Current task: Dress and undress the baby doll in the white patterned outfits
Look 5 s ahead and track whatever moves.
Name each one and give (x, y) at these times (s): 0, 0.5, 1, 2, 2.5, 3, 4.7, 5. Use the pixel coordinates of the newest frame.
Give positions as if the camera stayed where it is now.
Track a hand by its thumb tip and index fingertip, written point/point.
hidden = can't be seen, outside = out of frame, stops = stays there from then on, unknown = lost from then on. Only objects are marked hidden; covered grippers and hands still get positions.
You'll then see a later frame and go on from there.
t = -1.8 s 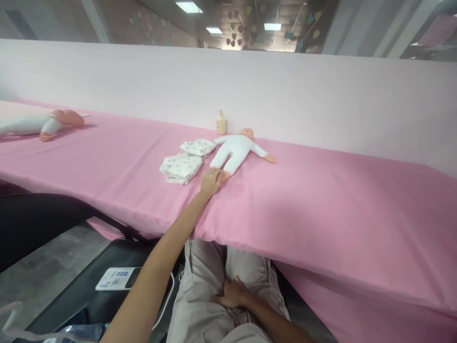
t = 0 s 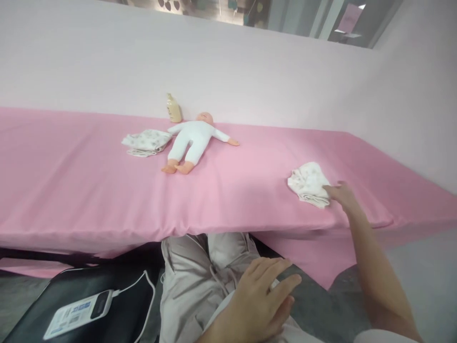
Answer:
white patterned baby shirt: (309, 181) (309, 164) (236, 172) (240, 159) (243, 161) (232, 167) (251, 197) (246, 183)
left hand: (288, 295)/(301, 280) (267, 252)/(275, 240) unknown
right hand: (327, 183)/(328, 181) (320, 160)/(318, 161) (246, 121)/(245, 123) (252, 131)/(257, 109) (253, 116)/(247, 118) (248, 133)/(245, 122) (272, 162)/(275, 163) (265, 153)/(267, 155)

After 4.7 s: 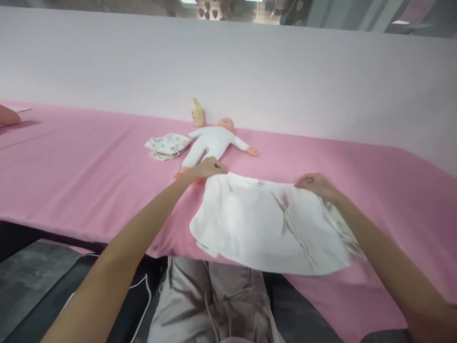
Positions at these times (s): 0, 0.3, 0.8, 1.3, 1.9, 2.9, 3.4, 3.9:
baby doll with white body: (214, 139) (214, 139) (217, 137) (216, 128) (265, 155) (255, 162) (260, 162) (259, 157)
white patterned baby shirt: (264, 221) (261, 199) (261, 190) (261, 190) (261, 190) (261, 190) (224, 183) (235, 187)
left hand: (227, 171)/(223, 172) (233, 157)/(230, 159) (219, 135)/(215, 130) (216, 119)/(205, 120) (265, 163)/(250, 142) (256, 174)/(247, 160) (242, 167)/(246, 168) (232, 162)/(231, 152)
right hand: (295, 185)/(298, 185) (287, 169)/(290, 171) (268, 149)/(267, 147) (225, 119)/(226, 125) (278, 151)/(274, 157) (262, 160)/(262, 152) (234, 157)/(228, 145) (241, 148)/(239, 133)

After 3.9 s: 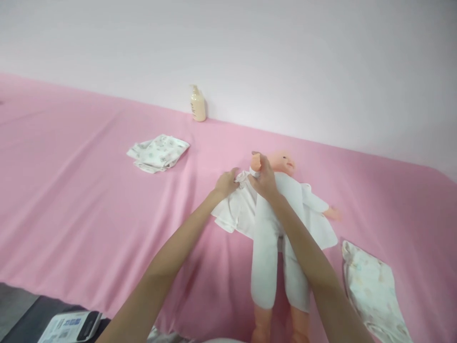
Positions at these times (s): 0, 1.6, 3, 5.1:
baby doll with white body: (281, 207) hidden (262, 213) (260, 219)
white patterned baby shirt: (239, 205) (234, 209) (220, 198) (245, 200)
left hand: (239, 183)/(238, 168) (245, 170)/(243, 181) (255, 196)/(257, 189) (297, 191)/(304, 177)

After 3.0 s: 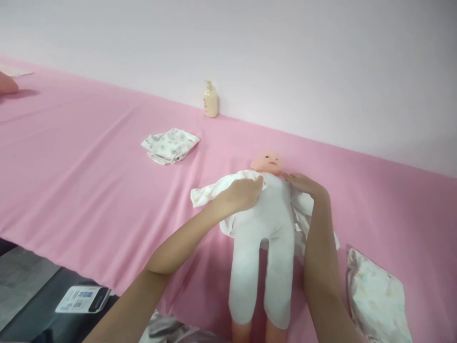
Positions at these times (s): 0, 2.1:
white patterned baby shirt: (225, 193) (253, 198)
left hand: (260, 194)/(263, 186) (304, 191)/(313, 178)
right hand: (281, 175)/(286, 186) (324, 181)/(323, 178)

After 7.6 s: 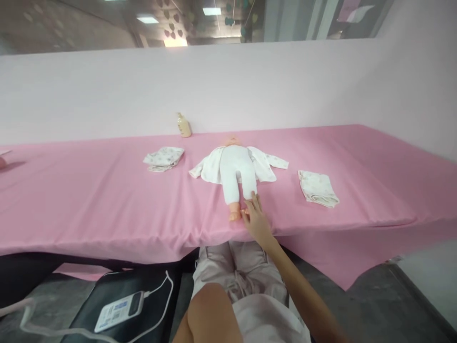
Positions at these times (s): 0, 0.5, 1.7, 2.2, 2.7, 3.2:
white patterned baby pants: (318, 189) (315, 184) (271, 218) (245, 175) (238, 184) (240, 182)
right hand: (245, 211)/(242, 201) (313, 200)/(316, 192) (340, 182)/(337, 172) (256, 139)/(256, 138) (224, 162)/(225, 162) (226, 151)/(222, 146)

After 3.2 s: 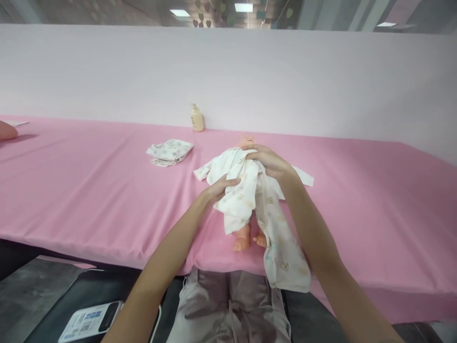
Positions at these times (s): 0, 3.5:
left hand: (239, 177)/(244, 170) (228, 166)/(230, 174)
right hand: (244, 158)/(239, 150) (230, 175)/(228, 171)

